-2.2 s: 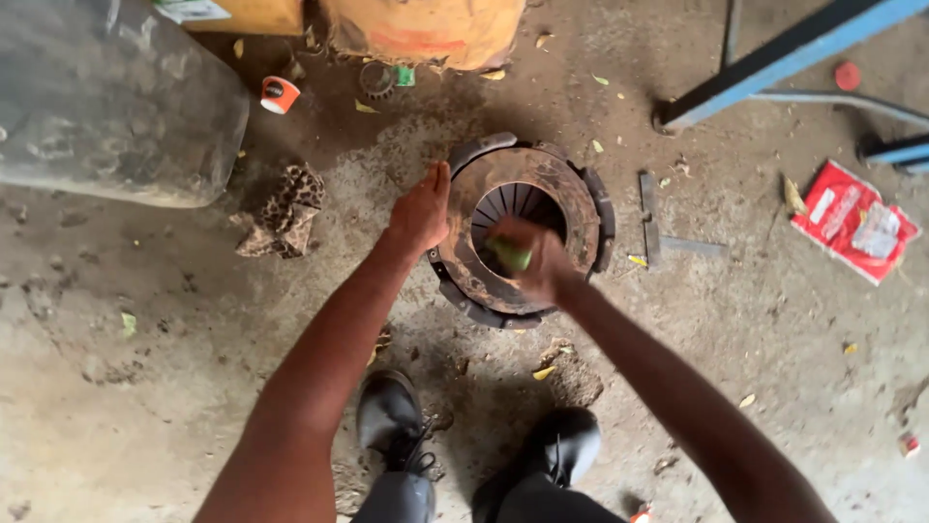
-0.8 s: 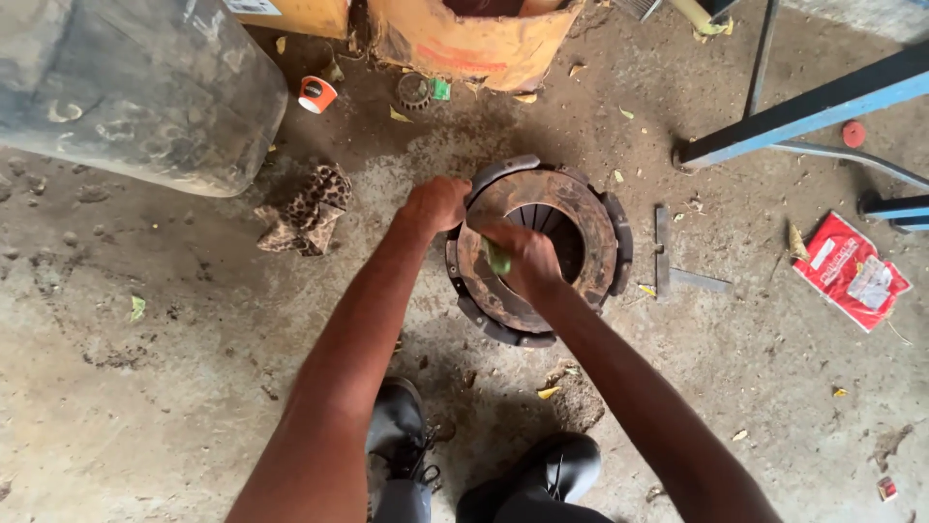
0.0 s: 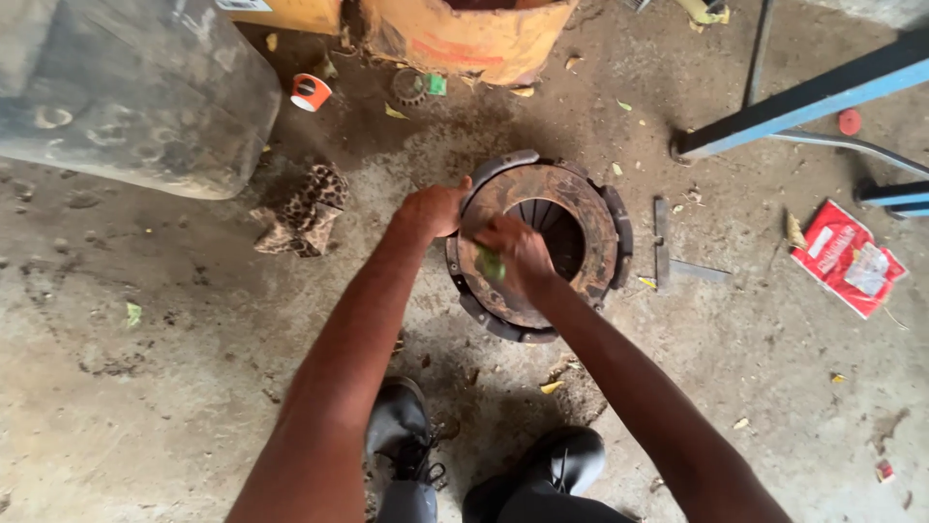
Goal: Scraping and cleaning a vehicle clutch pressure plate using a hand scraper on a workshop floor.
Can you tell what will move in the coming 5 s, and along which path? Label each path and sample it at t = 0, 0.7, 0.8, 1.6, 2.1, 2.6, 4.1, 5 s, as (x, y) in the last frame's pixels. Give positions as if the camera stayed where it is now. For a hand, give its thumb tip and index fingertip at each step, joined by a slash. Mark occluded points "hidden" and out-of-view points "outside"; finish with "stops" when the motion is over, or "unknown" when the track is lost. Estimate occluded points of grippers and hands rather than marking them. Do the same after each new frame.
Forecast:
green-handled metal scraper: (486, 254) (495, 230) (503, 211) (500, 216) (501, 295) (495, 254) (517, 318) (501, 279)
left hand: (453, 212)/(470, 173) (446, 225)/(469, 183) (453, 223)/(468, 183) (457, 219)/(464, 172) (446, 232)/(437, 229) (454, 239)/(451, 246) (461, 272)/(457, 278) (458, 236)/(455, 243)
right hand: (494, 252)/(473, 239) (492, 228)/(483, 218) (490, 218)/(500, 220) (481, 235)/(489, 231) (497, 280)/(477, 266) (497, 241)/(487, 246) (510, 284)/(501, 267) (506, 278)/(485, 261)

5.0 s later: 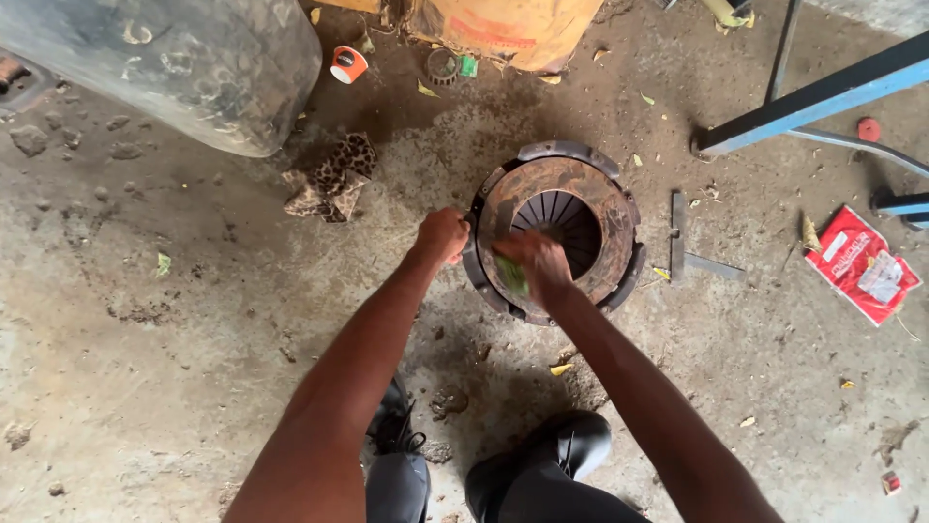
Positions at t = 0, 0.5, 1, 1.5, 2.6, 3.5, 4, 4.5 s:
rusty round clutch pressure plate: (555, 232) (563, 241) (560, 245) (564, 241) (567, 247) stops
green-handled metal scraper: (507, 266) (507, 259) (508, 271) (510, 271) (524, 213) (547, 189) (557, 192) (535, 202)
left hand: (466, 224)/(462, 232) (471, 229)/(466, 232) (477, 234)/(464, 231) (476, 234)/(464, 231) (477, 238)/(487, 192) (466, 232)/(493, 189) stops
right hand: (511, 265)/(492, 246) (504, 251)/(493, 235) (512, 262)/(495, 247) (510, 255)/(497, 248) (516, 219)/(517, 202) (522, 208)/(530, 207) (529, 204)/(544, 202) (523, 213)/(535, 213)

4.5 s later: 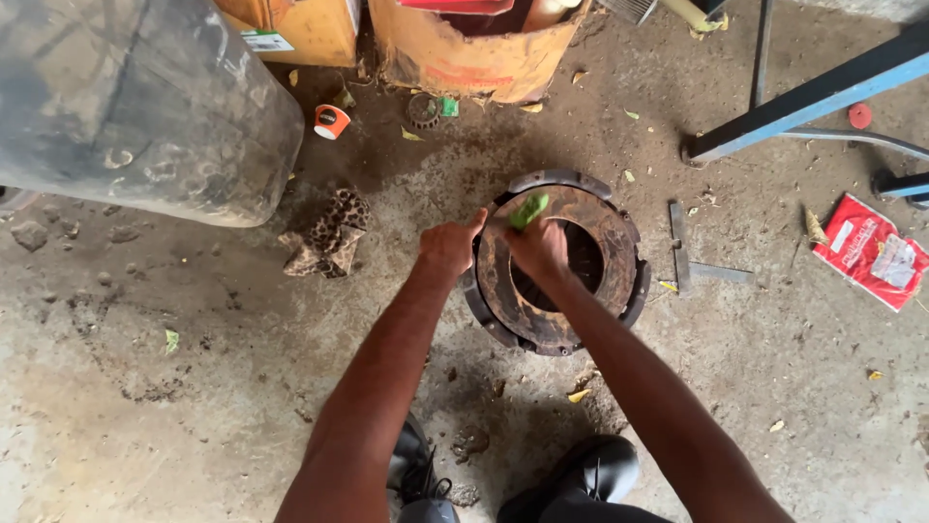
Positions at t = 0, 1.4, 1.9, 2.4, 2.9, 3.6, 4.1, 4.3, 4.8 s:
green-handled metal scraper: (520, 216) (544, 191) (524, 206) (519, 222) (512, 233) (513, 227) (515, 224) (530, 212) (532, 218)
right hand: (509, 230)/(521, 227) (515, 215)/(526, 211) (502, 229)/(524, 212) (497, 249)/(508, 247) (498, 249)/(501, 243) (499, 238)/(508, 234) (498, 240)/(520, 220) (504, 229)/(511, 230) (508, 237)/(514, 231)

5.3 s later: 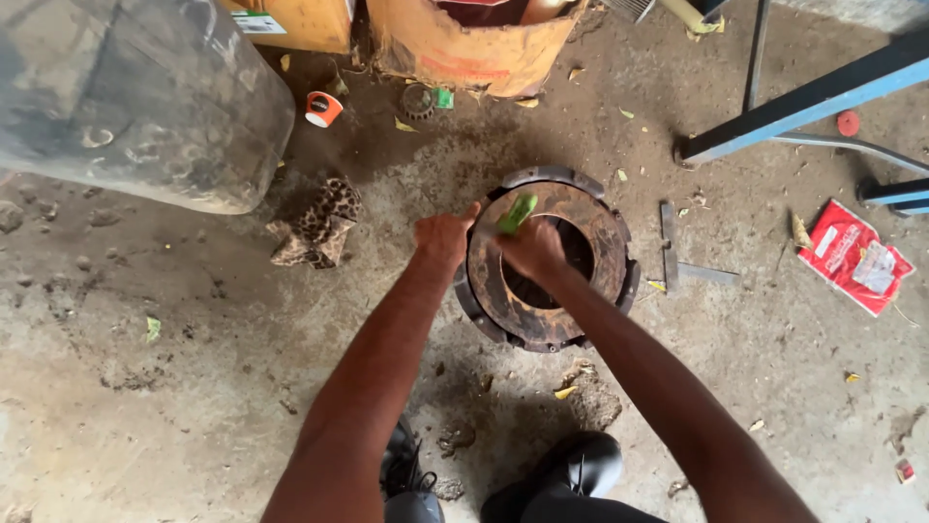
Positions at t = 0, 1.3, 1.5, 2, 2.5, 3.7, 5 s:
rusty round clutch pressure plate: (547, 259) (543, 268) (541, 268) (541, 265) (551, 265) (543, 223) (546, 237)
green-handled metal scraper: (509, 219) (497, 311) (503, 330) (507, 334) (557, 250) (610, 278) (626, 269)
left hand: (454, 240)/(477, 202) (455, 238)/(481, 206) (454, 237)/(480, 206) (448, 241)/(473, 207) (464, 254)/(458, 191) (558, 252)/(572, 229) (524, 231)/(527, 187)
right hand: (492, 247)/(502, 247) (499, 311)/(486, 291) (509, 320)/(490, 300) (504, 320)/(492, 309) (531, 260)/(532, 261) (619, 305)/(611, 287) (630, 280)/(623, 289)

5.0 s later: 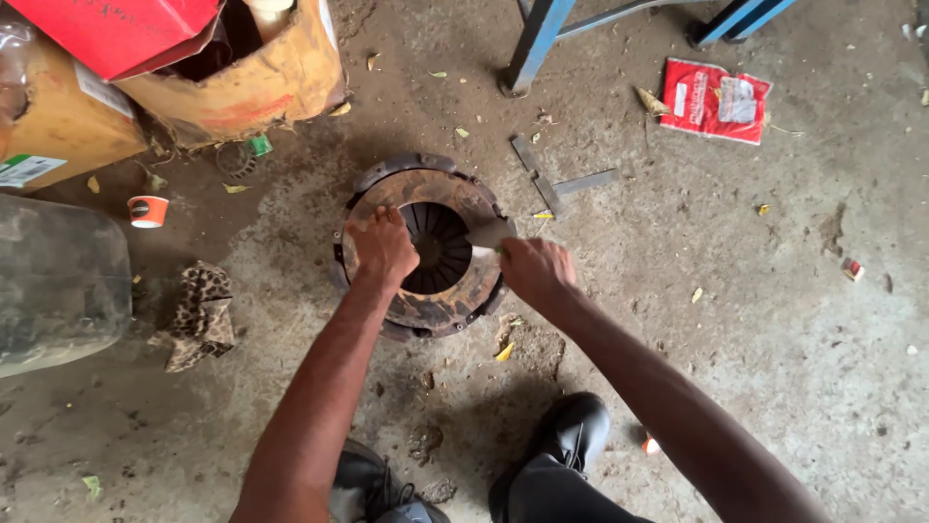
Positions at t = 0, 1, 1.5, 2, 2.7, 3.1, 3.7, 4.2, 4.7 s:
green-handled metal scraper: (499, 244) (486, 228) (485, 226) (488, 235) (478, 210) (475, 208) (479, 219) stops
right hand: (506, 254)/(507, 263) (489, 237)/(491, 234) (494, 238)/(493, 233) (496, 241)/(499, 246) (491, 224)/(491, 227) (489, 222)/(488, 225) (487, 226)/(487, 227) (491, 221)/(492, 217) (486, 226)/(488, 225)

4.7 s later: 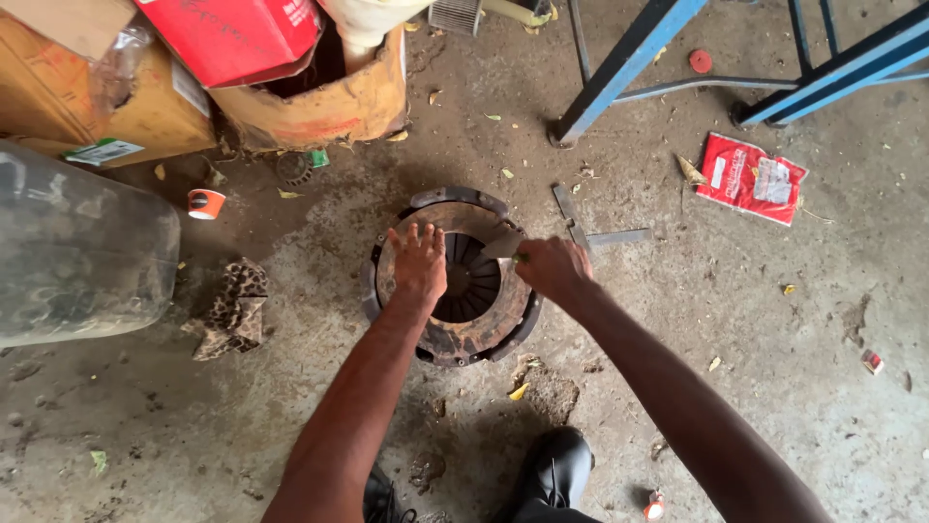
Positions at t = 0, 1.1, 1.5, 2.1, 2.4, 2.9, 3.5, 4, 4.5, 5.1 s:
rusty round clutch pressure plate: (453, 276) (448, 278) (441, 280) (438, 281) (438, 281) (439, 286) (435, 280) (433, 269) stops
green-handled metal scraper: (512, 253) (525, 268) (519, 268) (514, 264) (518, 275) (515, 279) (500, 260) (503, 269) (513, 281) (510, 275)
left hand: (433, 268)/(439, 229) (427, 248)/(407, 207) (422, 247)/(406, 209) (433, 234)/(435, 200) (431, 234)/(444, 202) (433, 235)/(420, 185) (422, 221)/(419, 199) (430, 236)/(420, 197) (454, 284)/(432, 228) (457, 277)/(434, 218)
right hand: (519, 263)/(520, 262) (530, 277)/(529, 279) (530, 281)/(531, 283) (524, 277)/(525, 276) (525, 286)/(525, 287) (521, 290)/(521, 287) (508, 273)/(508, 275) (509, 279)/(510, 280) (521, 290)/(518, 290) (512, 282)/(515, 273)

